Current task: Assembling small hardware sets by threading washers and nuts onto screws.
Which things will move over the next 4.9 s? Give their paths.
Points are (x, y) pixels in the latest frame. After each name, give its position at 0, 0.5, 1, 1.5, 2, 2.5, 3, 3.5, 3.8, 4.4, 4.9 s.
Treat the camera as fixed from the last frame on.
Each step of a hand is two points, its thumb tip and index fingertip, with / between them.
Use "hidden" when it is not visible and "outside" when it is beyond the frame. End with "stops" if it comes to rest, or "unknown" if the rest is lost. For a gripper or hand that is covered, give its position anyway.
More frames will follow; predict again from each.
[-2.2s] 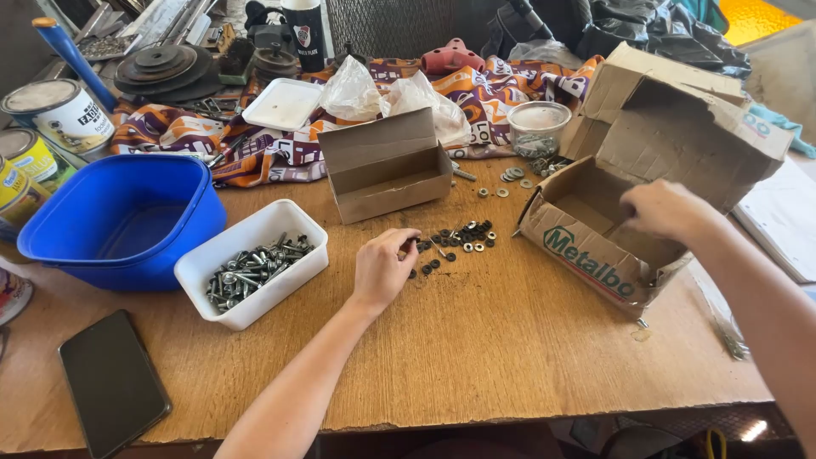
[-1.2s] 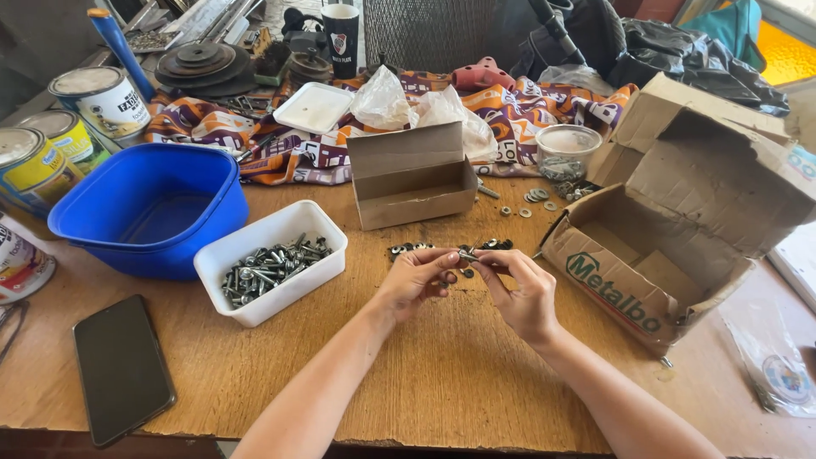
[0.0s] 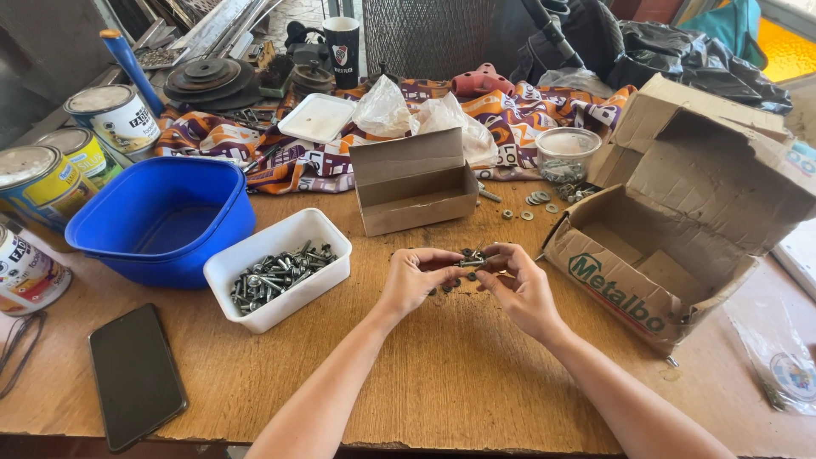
right hand: (479, 274)/(485, 253) (483, 266)/(481, 263) (488, 263)/(486, 292) (483, 264)/(479, 283) (481, 268)/(482, 297) (485, 262)/(481, 293) (482, 272)/(477, 276) (482, 268)/(482, 290) (484, 267)/(483, 302) (483, 269)/(479, 298) (479, 273)/(476, 282)

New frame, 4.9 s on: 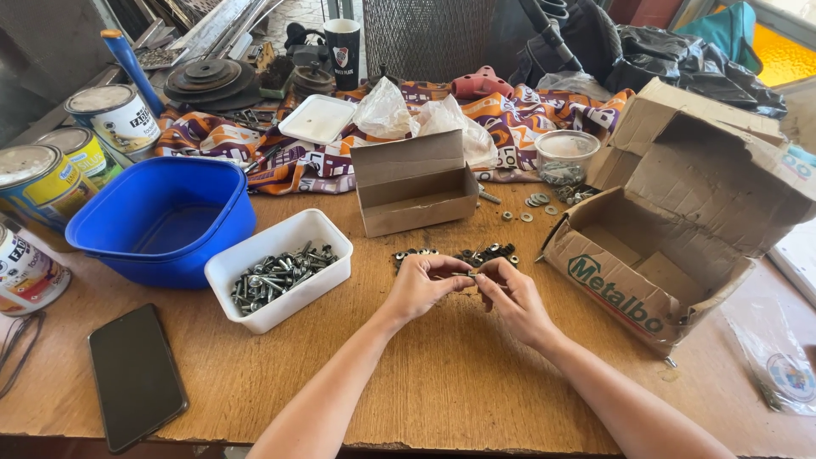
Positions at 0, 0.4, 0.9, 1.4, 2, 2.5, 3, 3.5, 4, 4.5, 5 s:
right hand: (480, 275)/(477, 284) (483, 270)/(481, 303) (483, 270)/(475, 285) (480, 274)/(477, 293) (479, 278)/(473, 291) (484, 273)/(485, 304) (481, 275)/(479, 299) (483, 274)/(480, 295) (484, 274)/(481, 297) (481, 278)/(477, 292) (482, 274)/(482, 302)

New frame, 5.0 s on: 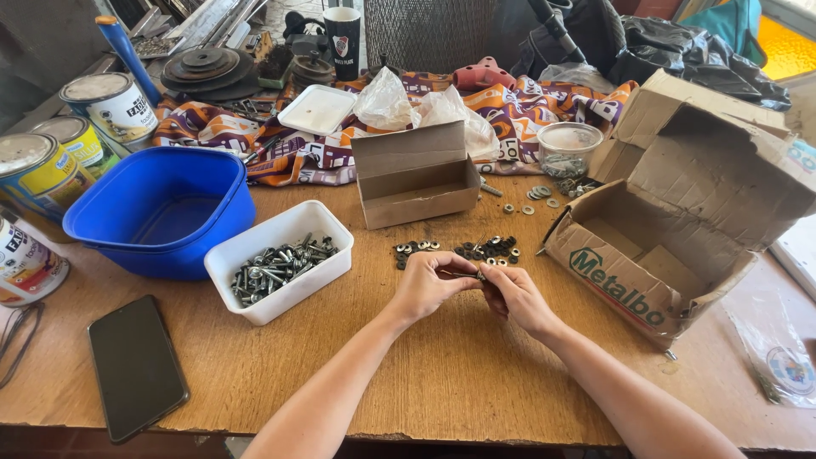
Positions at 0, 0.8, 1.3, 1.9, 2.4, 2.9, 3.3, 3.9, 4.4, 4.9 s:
silver hex-head screw: (468, 274) (481, 273) (469, 268) (446, 238) hidden hidden hidden hidden hidden hidden
metal and black rubber washer: (481, 275) (487, 273) (477, 271) (452, 238) hidden hidden hidden hidden hidden hidden
silver hex-head screw: hidden hidden hidden hidden hidden hidden hidden (643, 201) (491, 252) (498, 256)
metal and black rubber washer: hidden hidden hidden hidden hidden hidden hidden (461, 234) (478, 242) (486, 248)
left hand: (484, 287)/(481, 266) (474, 275)/(483, 267) (465, 250)/(451, 286) (438, 234)/(436, 268) (318, 248)/(306, 247) (392, 267)/(402, 271) (403, 253)/(419, 236) (462, 239)/(460, 225) (473, 244)/(464, 232) (486, 257)/(483, 236)
right hand: (484, 267)/(484, 296) (489, 258)/(484, 284) (475, 276)/(479, 261) (495, 260)/(501, 238) (640, 262)/(650, 249) (654, 267)/(622, 261) (612, 266)/(608, 250) (637, 210)/(654, 197) (498, 260)/(497, 252) (506, 262)/(505, 256)

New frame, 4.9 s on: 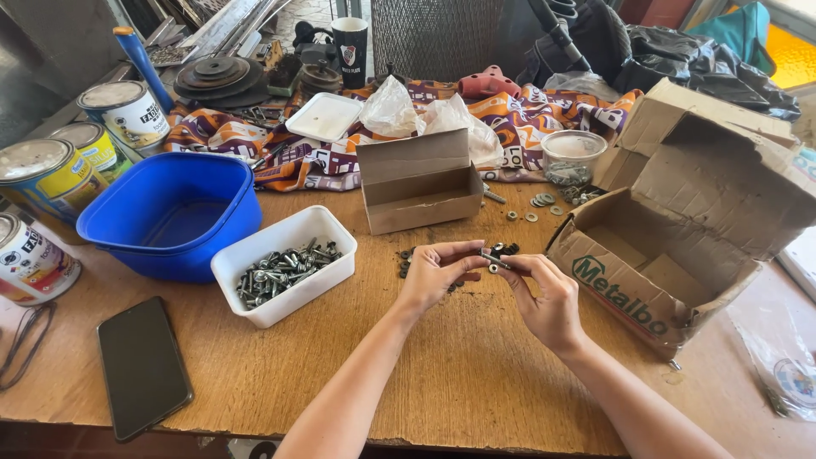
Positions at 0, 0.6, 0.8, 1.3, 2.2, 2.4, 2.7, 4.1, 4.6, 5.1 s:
metal and black rubber washer: (486, 254) (488, 257) (489, 261) (493, 266) (492, 265) (495, 267) (493, 266) (491, 265) (495, 268) (498, 271)
left hand: (485, 262)/(483, 242) (489, 266)/(487, 248) (491, 269)/(491, 252) (493, 274)/(495, 256) (491, 270)/(493, 254) (493, 272)/(495, 256) (493, 272)/(494, 256) (490, 272)/(490, 258) (495, 276)/(494, 262) (494, 281)/(496, 264)
right hand: (504, 267)/(503, 261) (503, 266)/(503, 256) (512, 262)/(505, 266) (509, 258)/(504, 290) (507, 259)/(497, 285) (509, 258)/(502, 297) (508, 260)/(500, 283) (505, 265)/(500, 273) (507, 261)/(506, 296) (508, 263)/(504, 296)

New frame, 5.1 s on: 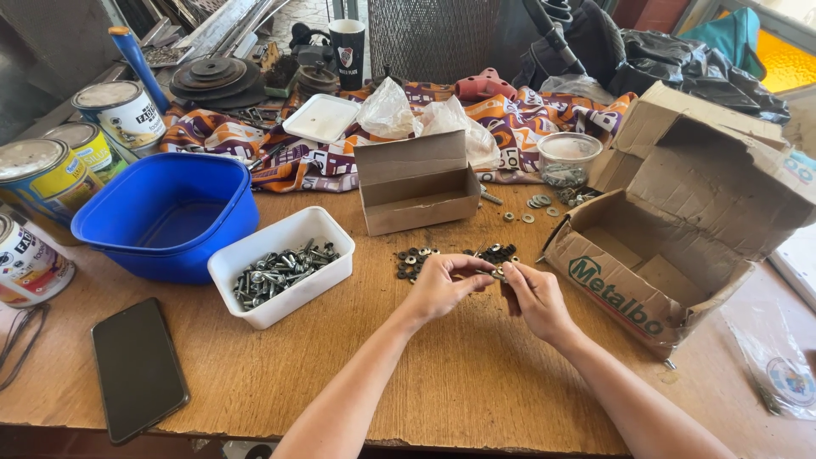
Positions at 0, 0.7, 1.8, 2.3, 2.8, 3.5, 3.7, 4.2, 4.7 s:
left hand: (493, 283)/(494, 266) (496, 283)/(494, 266) (494, 283)/(491, 265) (496, 285)/(495, 266) (497, 283)/(495, 264) (495, 287)/(492, 264) (495, 288)/(490, 256) (486, 278)/(490, 267) (480, 262)/(468, 292)
right hand: (506, 265)/(502, 298) (507, 266)/(506, 300) (499, 270)/(494, 287) (504, 269)/(493, 283) (502, 268)/(496, 288) (501, 271)/(492, 288) (499, 270)/(491, 289) (505, 259)/(495, 283) (490, 278)/(491, 266)

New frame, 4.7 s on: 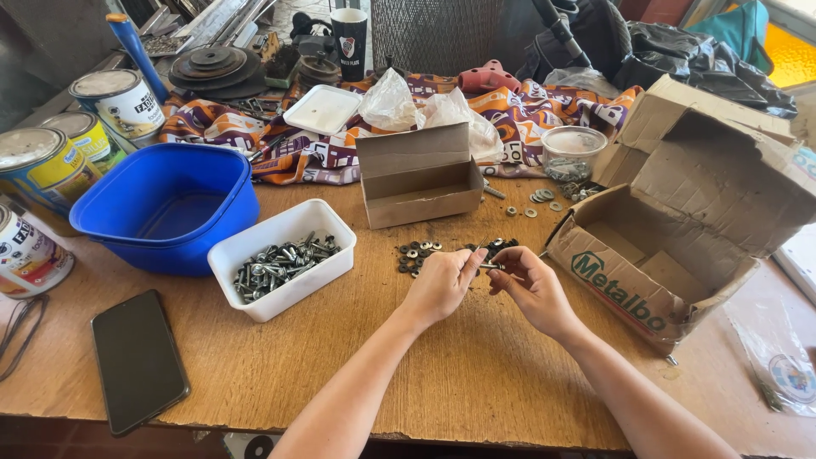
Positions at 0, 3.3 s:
left hand: (483, 256)/(470, 286) (410, 249)/(404, 235)

